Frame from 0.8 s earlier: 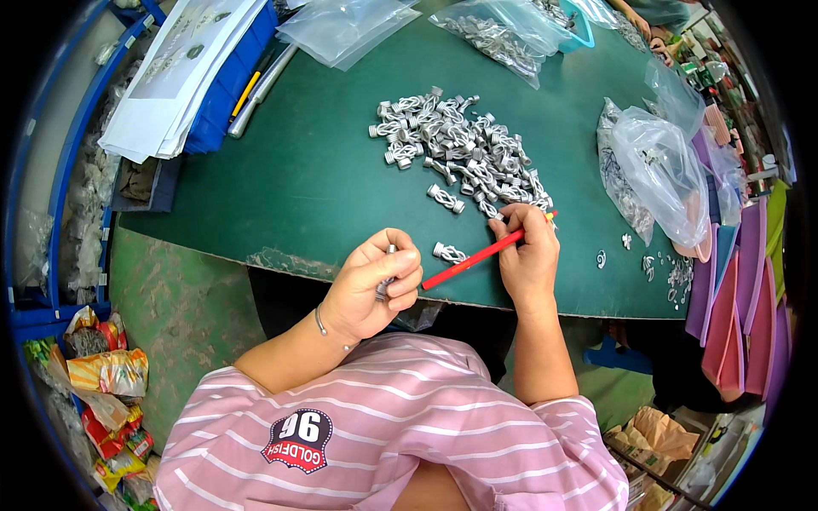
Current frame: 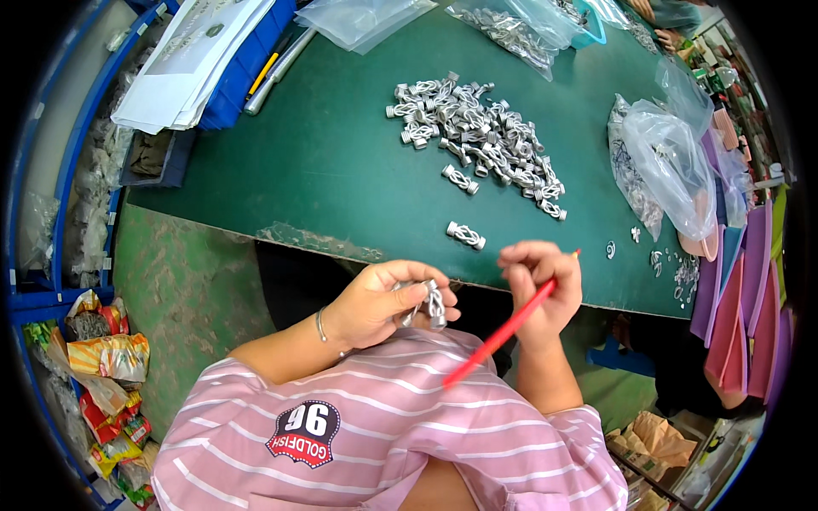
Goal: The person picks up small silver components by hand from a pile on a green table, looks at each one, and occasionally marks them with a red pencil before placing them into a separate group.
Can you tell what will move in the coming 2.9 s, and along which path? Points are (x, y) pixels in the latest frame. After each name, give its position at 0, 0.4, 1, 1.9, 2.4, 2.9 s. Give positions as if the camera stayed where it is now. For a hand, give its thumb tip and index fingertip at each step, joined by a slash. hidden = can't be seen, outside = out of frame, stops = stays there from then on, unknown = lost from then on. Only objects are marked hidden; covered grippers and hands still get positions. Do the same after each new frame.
red pencil: (511, 323) (458, 338) (467, 331) (477, 299) (480, 331) (468, 235)
silver openwork component: (435, 303) (422, 291) (437, 288) hidden hidden hidden
silver openwork component: (465, 235) (465, 235) (465, 235) (454, 262) (435, 261) (399, 211)
bunch of silver components: (406, 304) (389, 291) (386, 286) hidden hidden hidden
left hand: (426, 286)/(444, 279) (426, 295)/(420, 265) (423, 296)/(421, 274) (428, 275)/(434, 255) (423, 241)/(445, 235) (421, 214)/(418, 203)
right hand: (509, 265)/(534, 279) (439, 306)/(470, 302) (444, 304)/(485, 295) (464, 272)/(497, 273) (460, 290)/(503, 289) (480, 200)/(490, 197)

